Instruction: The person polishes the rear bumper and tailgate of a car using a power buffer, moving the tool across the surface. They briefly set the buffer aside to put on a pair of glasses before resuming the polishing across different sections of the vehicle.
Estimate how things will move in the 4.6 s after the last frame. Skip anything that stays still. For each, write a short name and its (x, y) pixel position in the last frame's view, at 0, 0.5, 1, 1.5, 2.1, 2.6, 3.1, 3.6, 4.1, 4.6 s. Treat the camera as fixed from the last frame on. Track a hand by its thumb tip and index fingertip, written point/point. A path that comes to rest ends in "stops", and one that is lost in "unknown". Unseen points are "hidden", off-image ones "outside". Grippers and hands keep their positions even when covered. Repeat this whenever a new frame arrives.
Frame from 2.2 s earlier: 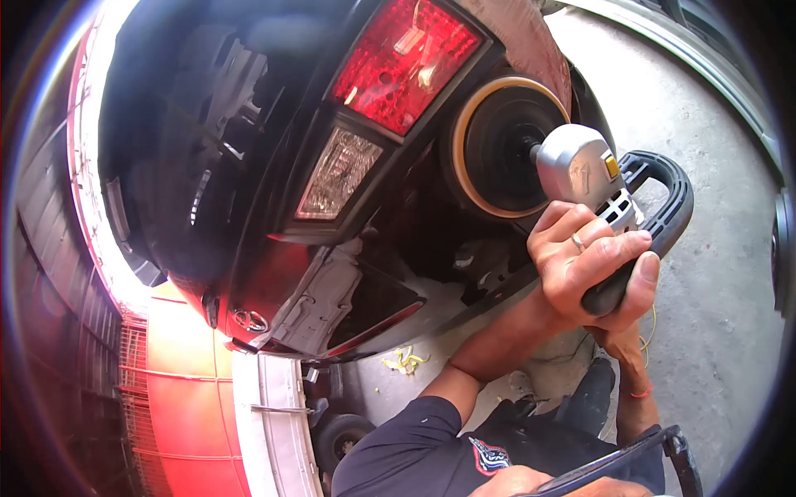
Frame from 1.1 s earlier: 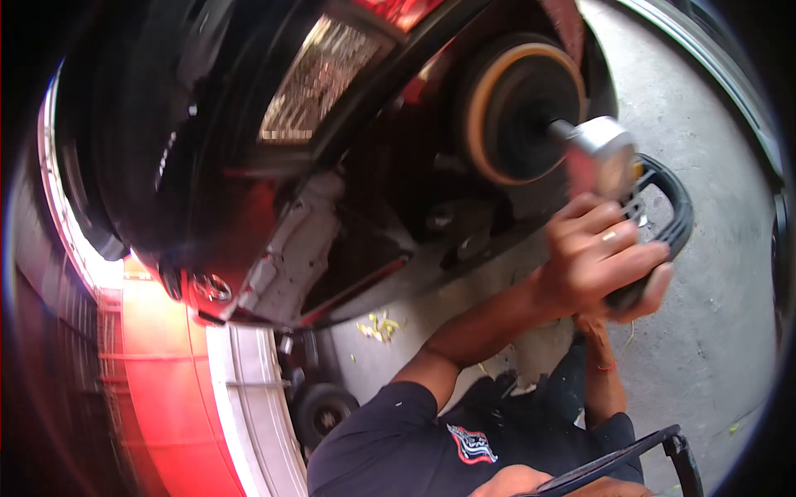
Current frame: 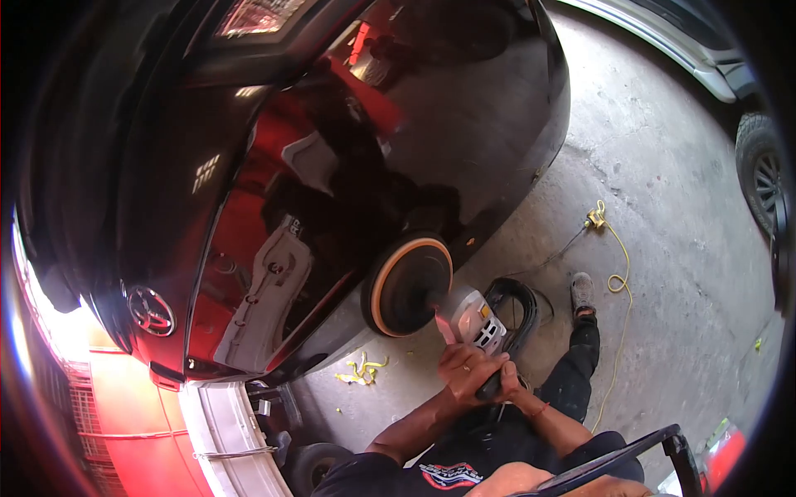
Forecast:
rotary power buffer: (470, 321) (501, 271) (543, 196) (585, 140) (507, 266) (566, 188) (530, 246) (543, 228) (574, 196) (531, 254)
left hand: (507, 365)/(505, 356) (566, 309)/(570, 297) (626, 204)/(627, 190) (636, 156)/(639, 146) (583, 281)/(583, 265) (626, 201)/(627, 188) (603, 254)/(603, 239) (607, 245)/(610, 232) (624, 218)/(624, 213) (591, 272)/(589, 265)
right hand: (480, 369)/(474, 369) (505, 355)/(498, 340) (538, 298)/(529, 287) (574, 230)/(564, 222) (513, 357)/(506, 338) (546, 277)/(538, 268) (512, 339)/(506, 330) (520, 315)/(519, 302) (531, 288)/(528, 274) (491, 366)/(486, 349)

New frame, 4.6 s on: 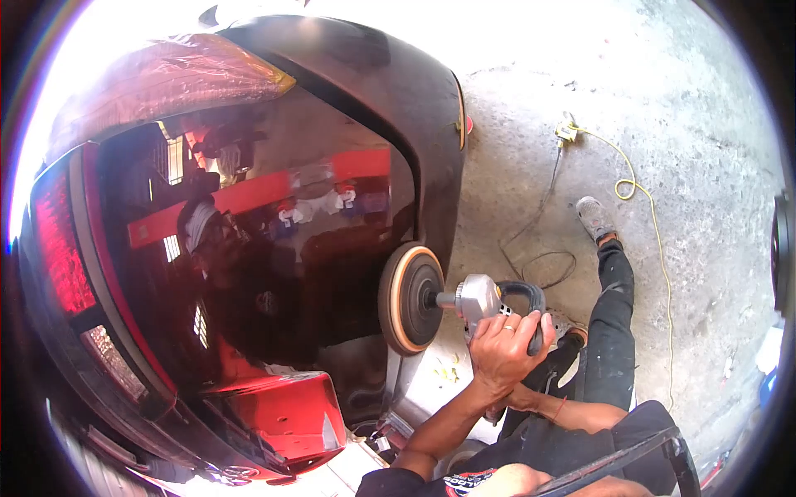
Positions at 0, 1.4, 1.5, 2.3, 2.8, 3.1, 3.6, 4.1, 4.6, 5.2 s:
rotary power buffer: (478, 299) (443, 330) (447, 308) (396, 163) (404, 380) (396, 387) (320, 265) (216, 181) (268, 352) (243, 374)
left hand: (542, 319)/(535, 315) (497, 385)/(485, 380) (505, 364)/(495, 354) (489, 206)/(458, 174) (449, 461)/(438, 461) outside outside unknown
right hand: (488, 411)/(482, 394) (492, 388)/(486, 384) (493, 366)/(486, 369) (501, 243)/(513, 237) (472, 407)/(467, 410) (494, 416)/(488, 407) (486, 337)/(477, 317) (441, 332)/(430, 301) (430, 404)/(417, 373) (468, 412)/(451, 369)

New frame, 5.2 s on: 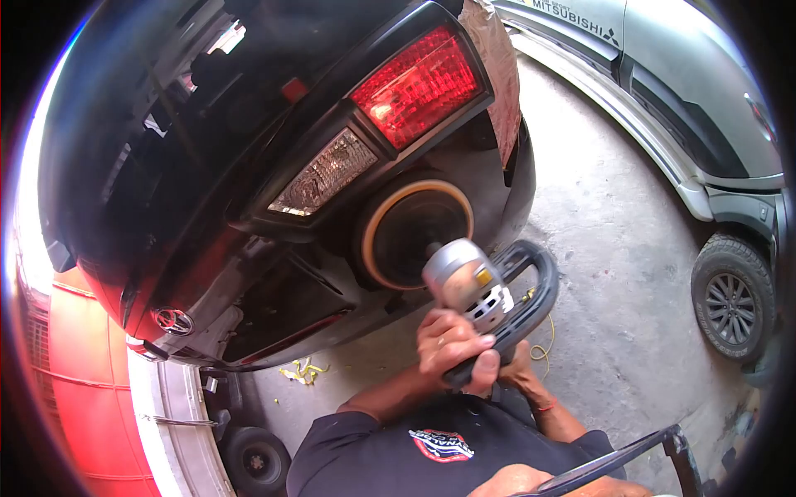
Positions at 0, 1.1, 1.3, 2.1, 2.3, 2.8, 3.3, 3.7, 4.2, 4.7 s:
rotary power buffer: (460, 276) (419, 334) (464, 289) (524, 311) (554, 325) (394, 438) (355, 488) (377, 494) (366, 490) (373, 489)
black car tailgate: (224, 255) (224, 255) (224, 255) (224, 255) (224, 255) (224, 255) (224, 255) (243, 270) (230, 283) (231, 274)
left hand: (492, 349)/(490, 337) (459, 380)/(464, 374) (504, 344)/(511, 336) (548, 375)/(551, 374) (546, 433)/(545, 437) (401, 475)/(402, 458) (349, 476)/(343, 469) outside/(349, 493) (350, 492)/(345, 487) (353, 491)/(349, 486)
right hand: (479, 357)/(485, 335) (422, 400)/(422, 381) (439, 369)/(442, 353) (504, 395)/(504, 352) (513, 395)/(527, 344) (453, 483)/(455, 448) (477, 331)/(463, 339) (473, 277)/(449, 285) (478, 273)/(441, 272) (489, 286)/(451, 281)

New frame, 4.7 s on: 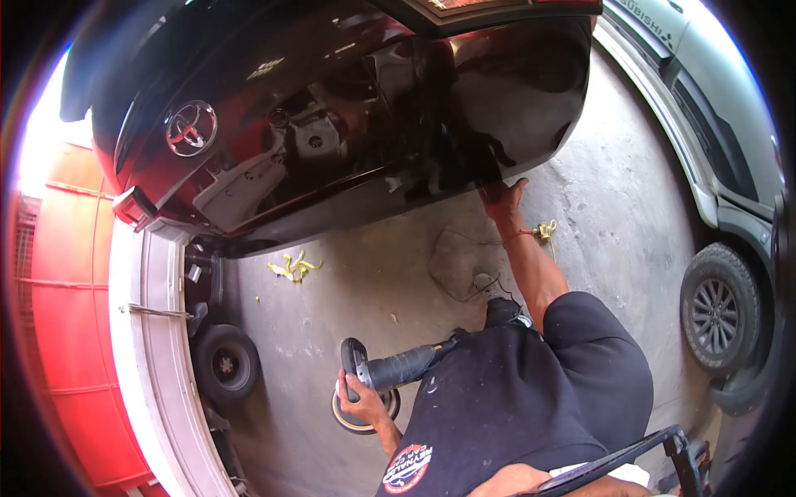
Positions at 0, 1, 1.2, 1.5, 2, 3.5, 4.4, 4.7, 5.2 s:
rotary power buffer: (371, 378) (369, 397) (356, 406) (355, 418) (360, 432) hidden hidden hidden (365, 473)
black car tailgate: (280, 93) (245, 256) (204, 309) (173, 323) hidden hidden hidden hidden hidden
left hand: (348, 377)/(342, 372) (350, 386)/(348, 379) (350, 390)/(345, 381) (350, 402)/(344, 392) (351, 415)/(343, 406) unknown
right hand: (530, 177)/(491, 166) (628, 319)/(559, 278) (640, 348)/(569, 305) (688, 431)/(638, 395) unknown

